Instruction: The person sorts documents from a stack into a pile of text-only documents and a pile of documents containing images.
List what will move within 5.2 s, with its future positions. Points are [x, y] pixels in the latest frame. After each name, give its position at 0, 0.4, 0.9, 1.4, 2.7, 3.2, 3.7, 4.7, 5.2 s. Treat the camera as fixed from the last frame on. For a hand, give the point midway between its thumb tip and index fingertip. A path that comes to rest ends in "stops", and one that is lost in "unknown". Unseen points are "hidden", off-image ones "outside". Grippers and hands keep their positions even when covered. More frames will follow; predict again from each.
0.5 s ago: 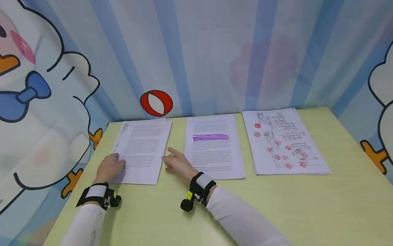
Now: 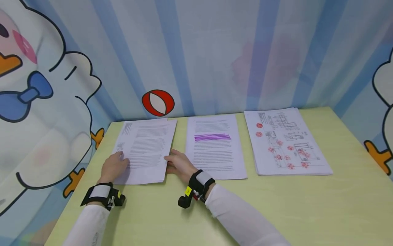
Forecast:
white sheet of printed text: [145, 150] [151, 148] [167, 125] [203, 124] [214, 147] stops
left hand: [129, 154] [134, 150] [146, 135] [176, 132] [184, 146] [153, 129] [126, 145] [126, 156] [131, 156]
right hand: [168, 151] [169, 154] [187, 135] [225, 131] [238, 152] [221, 125] [188, 132] [166, 151] [166, 151]

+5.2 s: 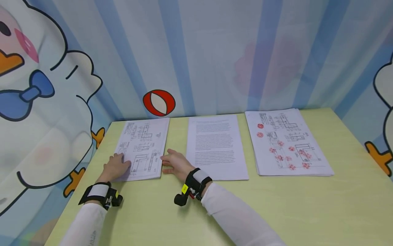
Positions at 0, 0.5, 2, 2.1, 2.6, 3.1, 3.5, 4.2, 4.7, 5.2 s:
technical drawing sheet with red stamp: [141, 148] [147, 146] [199, 112] [215, 114] [262, 121] [287, 136] stops
left hand: [131, 156] [139, 156] [178, 128] [190, 129] [232, 135] [254, 150] [252, 156] [238, 141] [191, 132] [144, 141]
right hand: [167, 151] [166, 152] [223, 126] [237, 125] [283, 127] [306, 136] [305, 142] [276, 134] [235, 136] [190, 142]

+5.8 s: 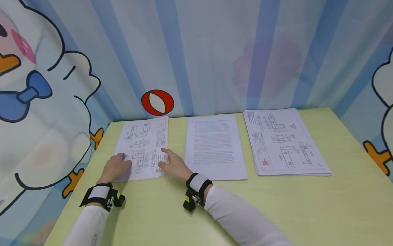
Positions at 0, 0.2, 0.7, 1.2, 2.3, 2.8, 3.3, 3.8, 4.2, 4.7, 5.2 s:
technical drawing sheet: [142, 147] [143, 147] [146, 149] [152, 149] [189, 114] [238, 120] [275, 130] [284, 140] stops
left hand: [132, 155] [132, 155] [139, 156] [144, 158] [174, 128] [214, 129] [246, 147] [255, 154] [245, 146] [188, 129] [136, 142]
right hand: [164, 152] [166, 149] [168, 151] [171, 148] [216, 121] [256, 122] [290, 130] [299, 138] [299, 132] [257, 122] [201, 128]

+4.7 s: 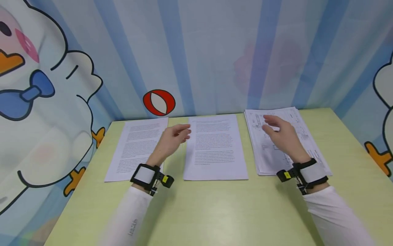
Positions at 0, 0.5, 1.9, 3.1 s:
left hand: [190, 128] [137, 141] [132, 156] unknown
right hand: [258, 121] [203, 127] [170, 146] unknown

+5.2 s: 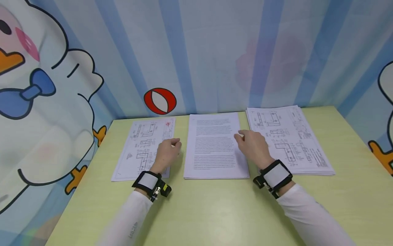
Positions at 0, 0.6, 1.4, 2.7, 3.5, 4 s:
technical drawing sheet with red stamp: [146, 148] [146, 148] [146, 148] [151, 152] [182, 118] [235, 111]
left hand: [181, 139] [141, 135] [133, 150] [135, 149] [164, 127] [212, 131]
right hand: [233, 135] [196, 127] [166, 148] [169, 151] [203, 122] [253, 115]

